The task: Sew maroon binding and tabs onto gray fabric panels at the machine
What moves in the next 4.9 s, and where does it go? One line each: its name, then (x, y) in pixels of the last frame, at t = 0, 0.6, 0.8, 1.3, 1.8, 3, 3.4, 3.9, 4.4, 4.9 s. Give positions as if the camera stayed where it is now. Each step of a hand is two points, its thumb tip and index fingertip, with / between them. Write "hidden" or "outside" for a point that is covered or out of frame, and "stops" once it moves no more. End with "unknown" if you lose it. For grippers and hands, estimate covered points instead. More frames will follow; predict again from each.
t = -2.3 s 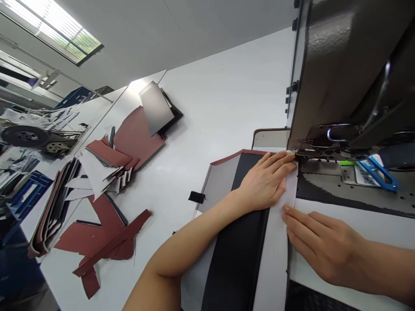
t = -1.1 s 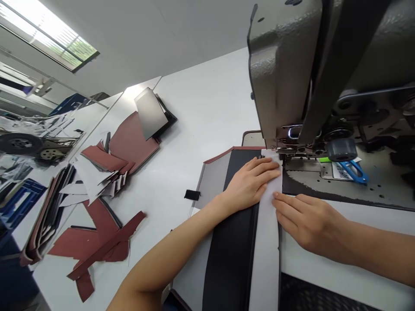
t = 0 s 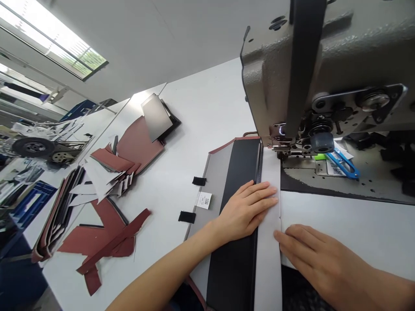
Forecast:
maroon panel with gray and black lining and tabs: (237, 216) (240, 195) (238, 192) (238, 189) (241, 172) (243, 159) (243, 157) (243, 141) stops
left hand: (265, 208)/(278, 201) (265, 176)/(278, 172) (265, 169)/(277, 165) (265, 203)/(276, 188) (264, 181)/(276, 171) (262, 204)/(275, 203) (260, 200)/(276, 197) (260, 177)/(275, 173) (273, 184)/(280, 174) (271, 183)/(278, 182)
right hand: (297, 259)/(277, 247) (295, 210)/(278, 205) (297, 211)/(278, 206) (296, 223)/(283, 225) (296, 216)/(282, 218) (296, 226)/(285, 227) (295, 225)/(288, 231) (292, 194)/(282, 195) (294, 188)/(281, 186) (299, 184)/(287, 188)

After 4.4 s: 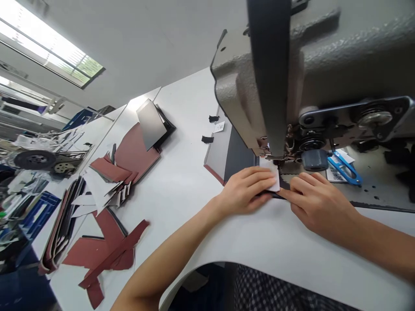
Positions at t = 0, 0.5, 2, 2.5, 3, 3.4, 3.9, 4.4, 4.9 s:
maroon panel with gray and black lining and tabs: (236, 149) (237, 148) (236, 117) (231, 112) (125, 206) (66, 275) (181, 284) (205, 281) (202, 281)
blue thread snips: (344, 168) (344, 168) hidden hidden (184, 281) hidden (291, 307) (331, 285) (299, 260)
left hand: (270, 192)/(277, 182) (268, 191)/(275, 191) (266, 166)/(269, 160) (249, 151)/(254, 154) outside/(145, 268) outside/(119, 309) (32, 259)/(40, 240) (277, 265)/(276, 231) (266, 249)/(266, 240)

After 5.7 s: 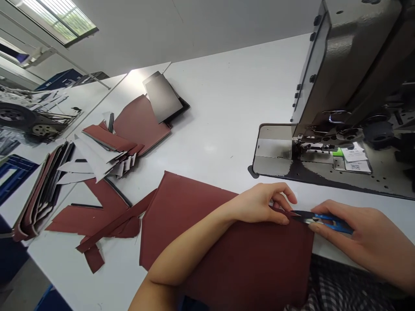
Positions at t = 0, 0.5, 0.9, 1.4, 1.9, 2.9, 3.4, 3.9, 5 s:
maroon panel with gray and black lining and tabs: (227, 245) (227, 245) (228, 245) (228, 246) (227, 246) (235, 253) (236, 245) (237, 238) (209, 259)
blue thread snips: (324, 221) (317, 218) (336, 217) (331, 221) (335, 231) hidden hidden (226, 183) hidden
left hand: (290, 227)/(293, 207) (290, 225)/(290, 206) (288, 223)/(303, 211) (288, 223)/(301, 213) (287, 219)/(299, 212) (306, 210)/(298, 216) unknown
right hand: (312, 225)/(314, 217) (309, 222)/(309, 216) (336, 215)/(333, 218) (328, 221)/(341, 228) (333, 238)/(335, 228) unknown

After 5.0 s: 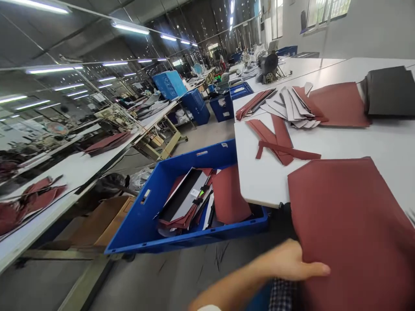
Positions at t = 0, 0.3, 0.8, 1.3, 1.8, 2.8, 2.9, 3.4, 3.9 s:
maroon panel with gray and black lining and tabs: (353, 242) (355, 265) (342, 251) (344, 252) (343, 252) (364, 273) (394, 283) outside outside
blue thread snips: hidden hidden (405, 218) (390, 206) (380, 197) outside outside outside outside
left hand: (345, 285)/(324, 260) (333, 196)/(329, 194) (367, 184)/(362, 188) (363, 183)/(361, 185) (361, 177)/(368, 181) (360, 184)/(361, 168) (382, 186)/(377, 176) outside/(414, 203) (413, 240)/(399, 221)

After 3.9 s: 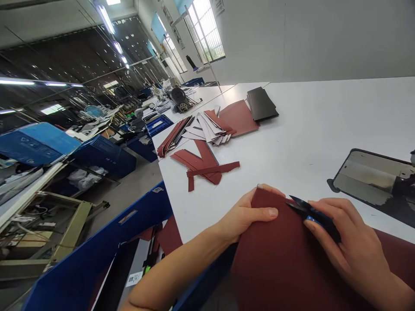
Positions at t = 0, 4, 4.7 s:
blue thread snips: (314, 217) outside outside
plain gray fabric panel: hidden (304, 174) (371, 149)
left hand: (281, 215)/(280, 199) (318, 235)/(334, 196) (384, 198)/(392, 188)
right hand: (313, 219)/(311, 206) outside/(390, 245) outside/(393, 206)

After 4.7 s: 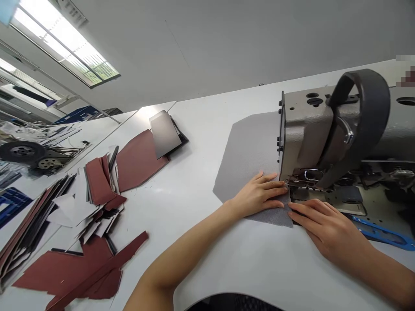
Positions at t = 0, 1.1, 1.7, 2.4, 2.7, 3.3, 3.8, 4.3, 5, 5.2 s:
long black fabric strip: hidden hidden hidden hidden hidden hidden (258, 154) (264, 161) stops
small neon green tool: hidden hidden (340, 183) hidden hidden (334, 192) stops
left hand: (284, 207)/(287, 191) (284, 208)/(288, 193) (285, 205)/(288, 192) (287, 210)/(290, 196) (198, 147)/(201, 142) unknown
right hand: (307, 220)/(290, 215) (311, 222)/(297, 218) (355, 187)/(358, 196) unknown

